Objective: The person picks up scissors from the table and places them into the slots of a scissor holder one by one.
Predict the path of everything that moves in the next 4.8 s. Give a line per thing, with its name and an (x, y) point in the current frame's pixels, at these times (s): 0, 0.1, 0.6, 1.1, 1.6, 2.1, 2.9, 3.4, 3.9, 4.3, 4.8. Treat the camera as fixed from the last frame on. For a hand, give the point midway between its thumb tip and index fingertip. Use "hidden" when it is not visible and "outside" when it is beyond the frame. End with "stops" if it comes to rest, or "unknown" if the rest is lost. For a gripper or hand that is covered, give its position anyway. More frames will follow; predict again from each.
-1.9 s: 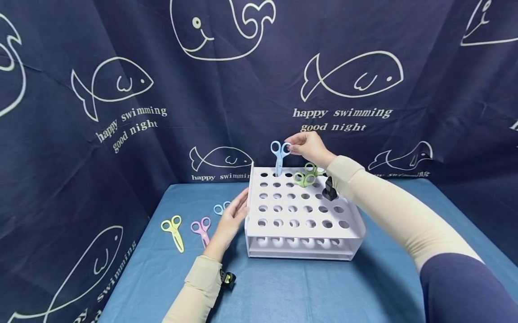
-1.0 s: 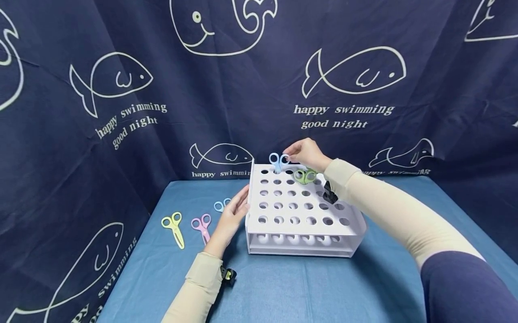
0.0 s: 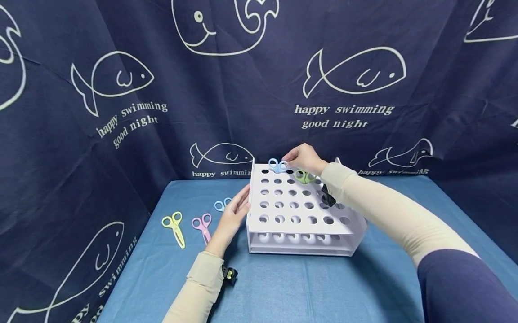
right hand: (291, 164) (290, 164) (291, 164) (293, 161) (295, 157) (304, 150) (320, 144) (334, 141) (349, 142) (359, 148) (361, 157)

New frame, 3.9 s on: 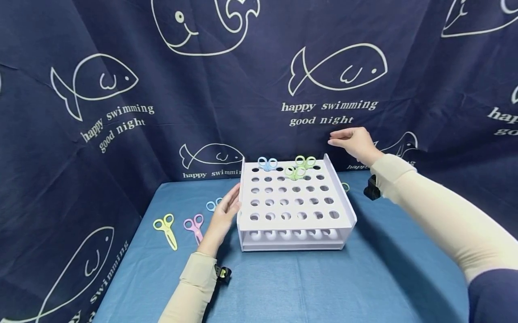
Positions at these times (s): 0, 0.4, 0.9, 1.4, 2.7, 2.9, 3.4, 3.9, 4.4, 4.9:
right hand: (335, 138) (345, 144) (347, 152) (345, 161) (346, 180) (346, 181) (347, 184) (348, 185) (352, 187) (364, 183)

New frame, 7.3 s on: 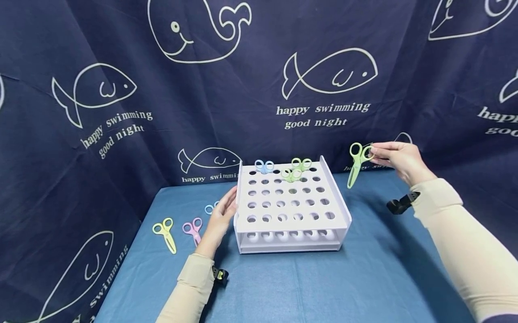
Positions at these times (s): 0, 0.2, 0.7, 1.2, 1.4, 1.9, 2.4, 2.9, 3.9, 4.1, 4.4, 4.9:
green plastic scissors: (358, 161) (356, 156) (348, 150) (340, 149) (337, 153) (331, 159) (327, 166) (328, 169) (324, 176) (324, 178) (323, 180) (323, 182)
right hand: (377, 148) (376, 143) (369, 136) (361, 135) (357, 139) (351, 146) (345, 153) (345, 157) (339, 166) (339, 168) (337, 171) (336, 173)

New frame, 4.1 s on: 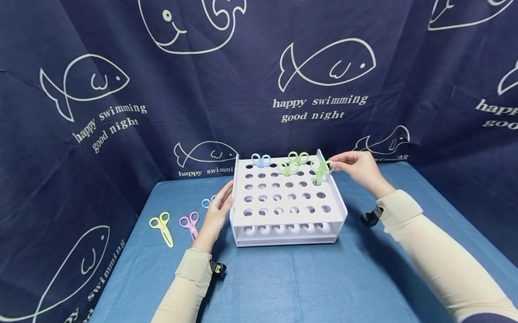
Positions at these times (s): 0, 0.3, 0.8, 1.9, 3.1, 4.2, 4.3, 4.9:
right hand: (336, 162) (334, 165) (332, 167) (332, 171) (333, 173) (336, 169) stops

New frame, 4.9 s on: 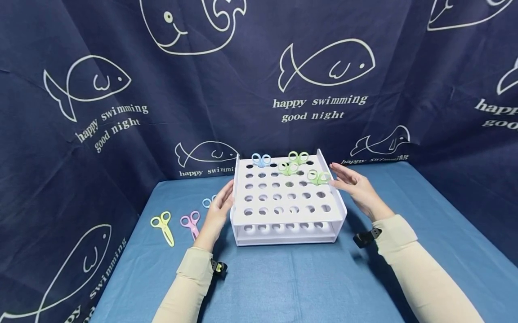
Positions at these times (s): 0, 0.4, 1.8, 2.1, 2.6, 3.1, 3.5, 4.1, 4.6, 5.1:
left hand: (238, 189) (238, 189) (237, 189) (235, 188) (228, 187) (214, 191) (197, 194) (168, 197) (166, 204) (164, 212)

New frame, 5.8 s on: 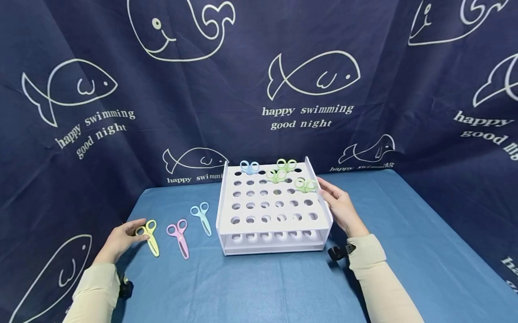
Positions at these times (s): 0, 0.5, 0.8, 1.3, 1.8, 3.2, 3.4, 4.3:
yellow plastic scissors: (150, 236) (150, 236) (149, 236) (150, 236) (150, 236) (174, 192) (182, 180) (200, 156)
left hand: (150, 230) (145, 235) (143, 236) (141, 237) (137, 237) (154, 186) (159, 172) (178, 147)

